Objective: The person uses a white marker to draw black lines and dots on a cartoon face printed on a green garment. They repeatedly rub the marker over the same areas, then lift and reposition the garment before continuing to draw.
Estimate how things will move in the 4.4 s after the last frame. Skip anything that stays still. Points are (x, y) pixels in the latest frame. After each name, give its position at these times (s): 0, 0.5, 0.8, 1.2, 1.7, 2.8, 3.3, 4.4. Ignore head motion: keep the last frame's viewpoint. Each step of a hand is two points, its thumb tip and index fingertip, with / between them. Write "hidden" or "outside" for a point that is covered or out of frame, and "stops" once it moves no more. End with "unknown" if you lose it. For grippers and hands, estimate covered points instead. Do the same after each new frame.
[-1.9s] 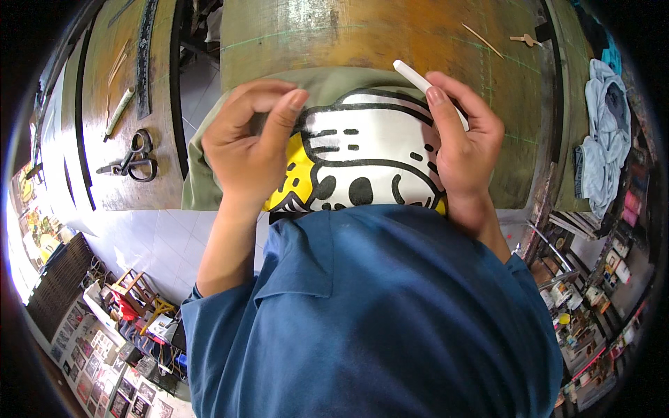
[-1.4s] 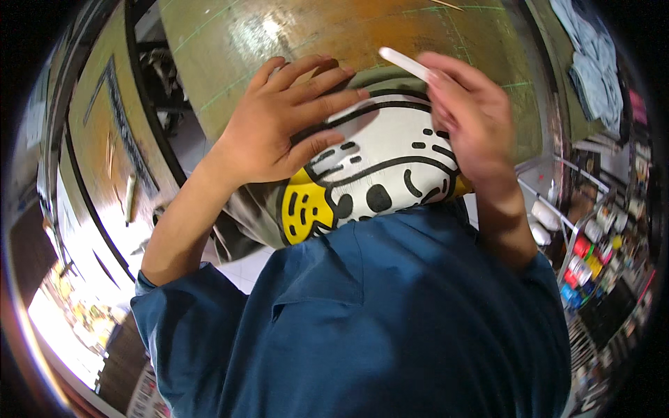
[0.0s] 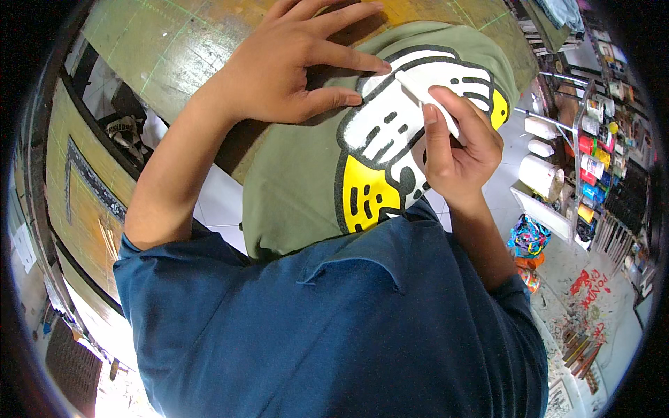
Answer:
white marker: (422, 96) (407, 100) (394, 106) (401, 96) (393, 106) (408, 100) (387, 107) (399, 96)
right hand: (426, 106)/(435, 85) (414, 109)/(416, 91) (400, 117)/(402, 100) (403, 112)/(406, 92) (398, 120)/(398, 99) (411, 116)/(413, 98) (401, 117)/(400, 101) (404, 113)/(407, 90)

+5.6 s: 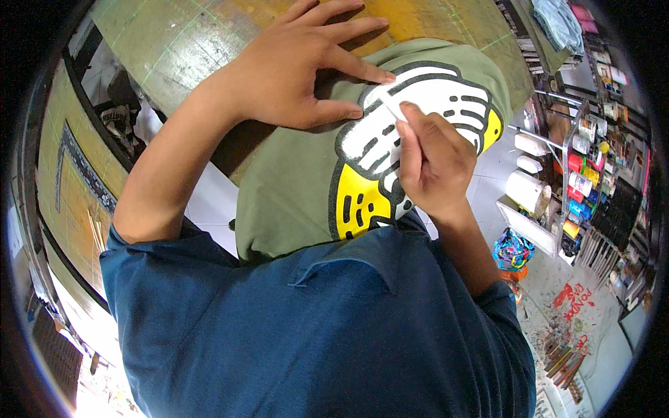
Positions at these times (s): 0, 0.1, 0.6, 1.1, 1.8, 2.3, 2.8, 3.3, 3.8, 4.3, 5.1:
white marker: (396, 110) (387, 118) (399, 105) (388, 115) (391, 120) (397, 109) (486, 61) outside outside (447, 1) (460, 4)
right hand: (399, 128)/(400, 107) (396, 133)/(395, 111) (408, 124)/(408, 103) (397, 134)/(395, 110) (399, 133)/(397, 109) (404, 123)/(403, 101) (499, 78)/(484, 57) (447, 1)/outside outside (437, 2)/outside (448, 3)/outside

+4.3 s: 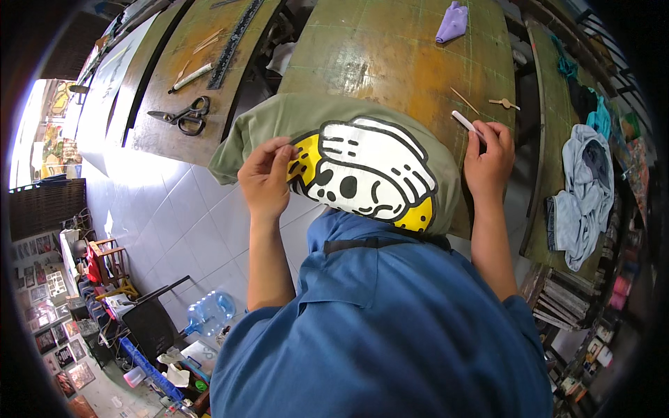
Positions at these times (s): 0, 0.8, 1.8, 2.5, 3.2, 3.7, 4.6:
white marker: (467, 124) (471, 128) (471, 128) (470, 127) (454, 137) (425, 196) hidden
left hand: (287, 149)/(287, 139) (338, 122)/(343, 113) (243, 61)/(241, 69) (299, 111)/(298, 100) (212, 217)/(218, 218) (248, 304)/(250, 303) (240, 294)/(241, 288)
right hand: (472, 134)/(475, 124) (475, 135)/(486, 125) (477, 134)/(488, 127) (484, 135)/(493, 127) (464, 142)/(466, 132) (267, 247)/(269, 240) (267, 180)/(275, 177)

